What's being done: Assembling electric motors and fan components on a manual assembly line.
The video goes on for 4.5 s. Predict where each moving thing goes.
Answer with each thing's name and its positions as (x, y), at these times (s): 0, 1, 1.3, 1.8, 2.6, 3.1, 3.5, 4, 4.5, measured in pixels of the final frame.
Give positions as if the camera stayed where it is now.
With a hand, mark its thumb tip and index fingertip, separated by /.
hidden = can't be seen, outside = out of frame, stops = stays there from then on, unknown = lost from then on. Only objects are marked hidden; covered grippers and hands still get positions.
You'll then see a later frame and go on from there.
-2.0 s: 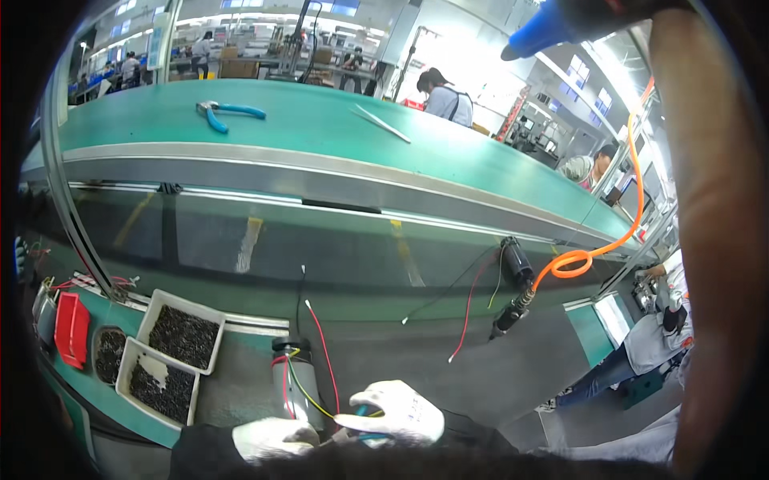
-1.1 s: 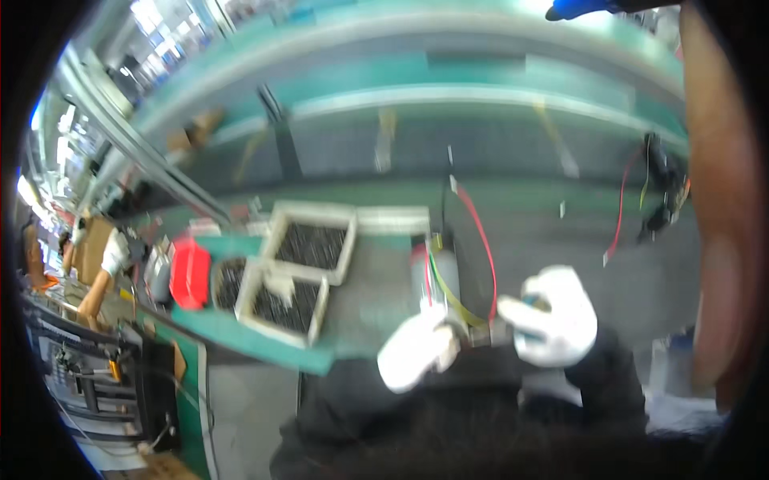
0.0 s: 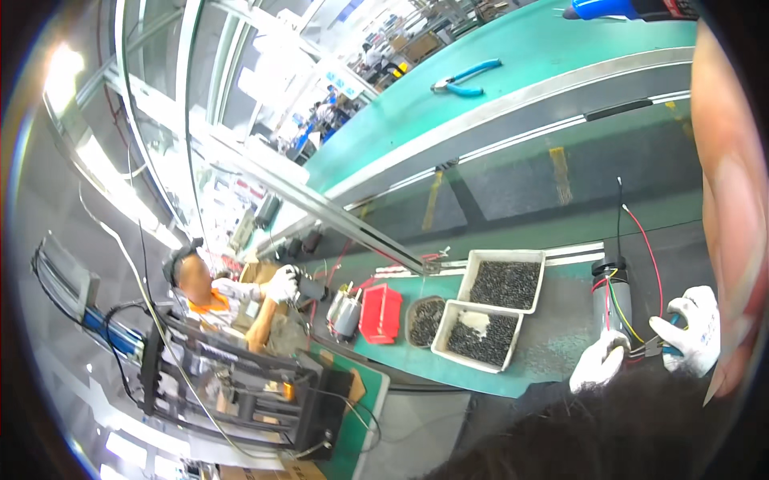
blue-handled pliers: (660, 344) (655, 315) (651, 306) (645, 312) (651, 314) (652, 310) (653, 311) (653, 300) (656, 233)
left hand: (615, 349)/(620, 342) (597, 373)/(608, 371) (601, 370)/(614, 367) (594, 381)/(605, 374) (539, 374)/(541, 362) (390, 436)/(400, 410) (353, 413)/(365, 381) (493, 376)/(516, 346) (499, 329)/(532, 299)
right hand: (671, 340)/(659, 316) (656, 325)/(653, 308) (649, 326)/(646, 309) (644, 333)/(642, 314) (647, 328)/(644, 310) (646, 328)/(641, 310) (648, 328)/(643, 311) (646, 320)/(641, 303) (650, 259)/(641, 238)

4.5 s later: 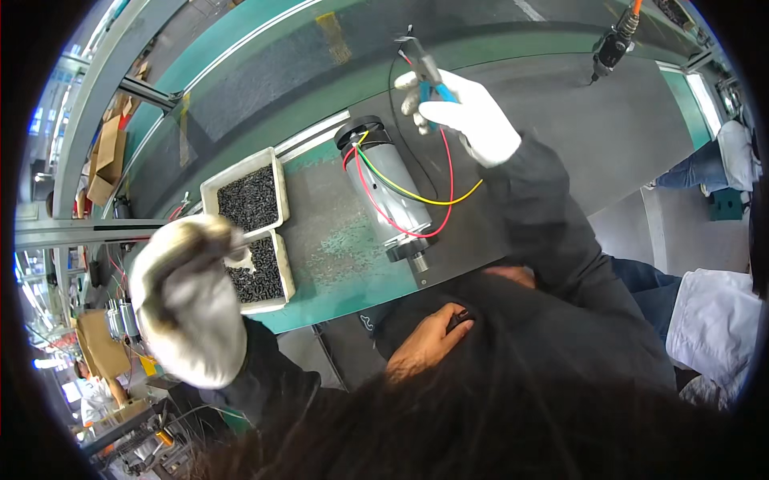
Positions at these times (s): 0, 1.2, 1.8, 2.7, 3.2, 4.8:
grey cylindrical motor with wires: (384, 188) (392, 191) (392, 188) (395, 189) (401, 183) (401, 185)
blue-handled pliers: (428, 76) (425, 153) (425, 150) (465, 151) (487, 178) (479, 162)
left hand: (143, 306)/(192, 228) (427, 263)/(427, 256) (428, 264)/(426, 255) (412, 266)/(425, 256) (436, 267)/(424, 261) (392, 282)/(390, 272)
right hand: (425, 109)/(405, 87) (428, 169)/(413, 144) (430, 166)/(415, 139) (454, 168)/(442, 139) (477, 193)/(466, 163) (468, 188)/(458, 165)

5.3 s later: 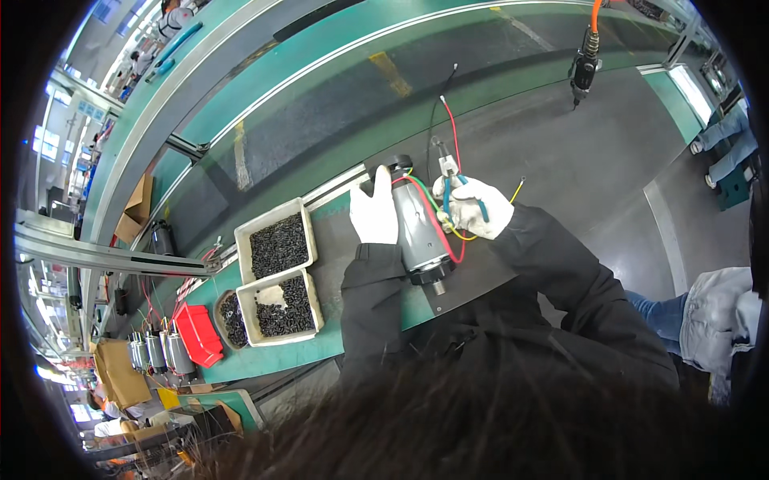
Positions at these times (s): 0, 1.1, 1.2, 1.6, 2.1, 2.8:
grey cylindrical motor with wires: (416, 224) (431, 263) (430, 266) (431, 288) (438, 235) (418, 70)
blue-handled pliers: (452, 174) (473, 235) (472, 244) (499, 158) (531, 137) hidden
left hand: (385, 170)/(373, 180) (472, 288)/(428, 247) (474, 290)/(430, 250) (473, 319)/(423, 277) (464, 260)/(410, 190) (332, 302)/(309, 274)
right hand: (458, 191)/(442, 189) (523, 236)/(483, 204) (525, 251)/(487, 215) (500, 162)/(475, 135) (464, 287)/(440, 236) (410, 59)/(429, 55)

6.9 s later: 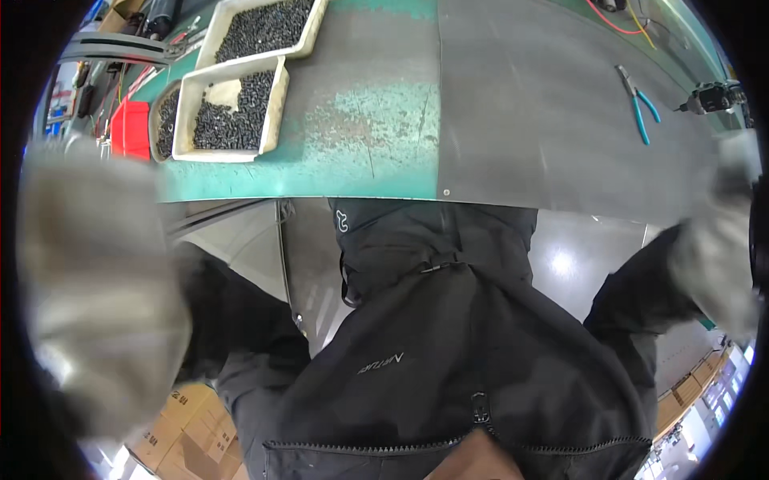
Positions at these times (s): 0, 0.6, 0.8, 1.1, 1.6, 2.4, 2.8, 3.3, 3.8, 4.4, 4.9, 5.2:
grey cylindrical motor with wires: (610, 4) (610, 4) (610, 4) (610, 4) (610, 4) (610, 4) (610, 4) (610, 4) (610, 4) (634, 5) outside (618, 36)

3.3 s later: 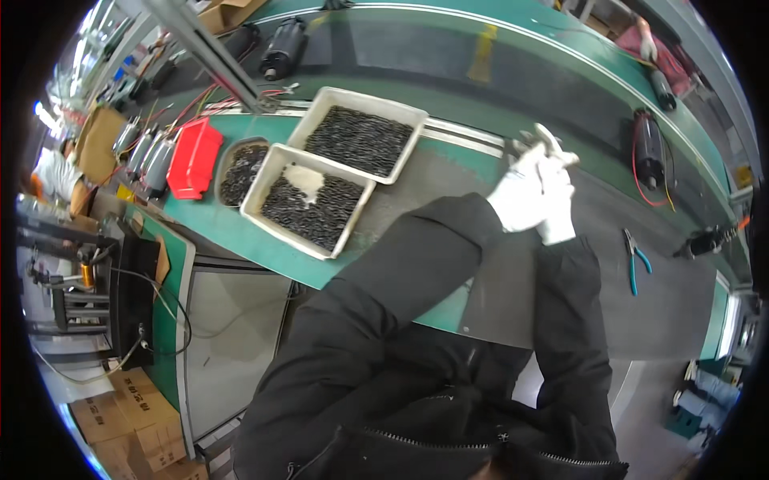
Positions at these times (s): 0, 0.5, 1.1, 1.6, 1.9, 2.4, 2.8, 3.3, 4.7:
grey cylindrical motor with wires: (648, 149) (648, 149) (654, 152) (646, 142) (628, 232) (624, 290) (579, 356) (612, 228) (623, 105)
left hand: (558, 174)/(563, 155) (543, 178)/(538, 134) (552, 193)/(554, 183) (558, 195)/(553, 191) (559, 291)/(565, 284) (526, 327)/(533, 288) (523, 254)/(549, 266) (542, 234)/(558, 260) (540, 230)/(548, 257)
right hand: (543, 153)/(541, 130) (560, 162)/(564, 140) (644, 134)/(654, 131) (661, 120)/(651, 119) (673, 218)/(636, 172) (676, 307)/(657, 226) (563, 315)/(577, 260) (625, 210)/(624, 181) (625, 129)/(636, 106)

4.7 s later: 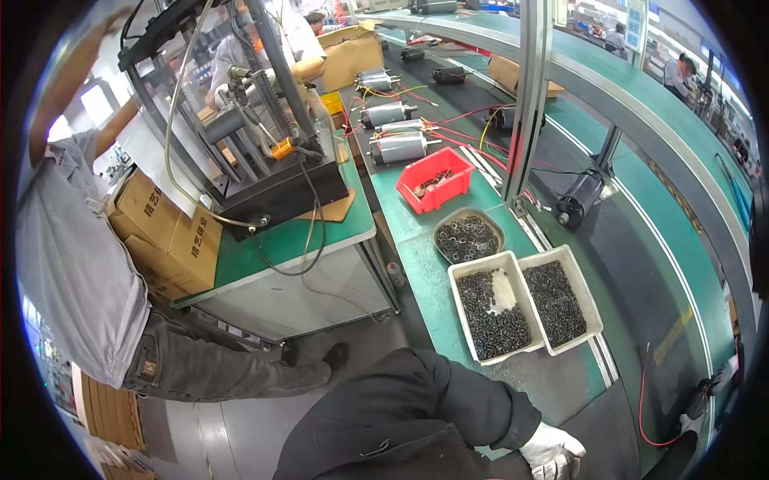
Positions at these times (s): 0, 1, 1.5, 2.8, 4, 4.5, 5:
grey cylindrical motor with wires: (580, 198) (580, 198) (594, 206) (607, 431) (592, 438) stops
left hand: (584, 447)/(571, 466) (564, 474)/outside (565, 466)/(560, 475) (534, 388)/(542, 379) (545, 270)/(550, 259) (575, 275)/(579, 262) (554, 463)/(560, 473)
right hand: (685, 420)/(706, 407) (623, 394)/(623, 385) (566, 225)/(570, 229) (554, 465)/outside unknown

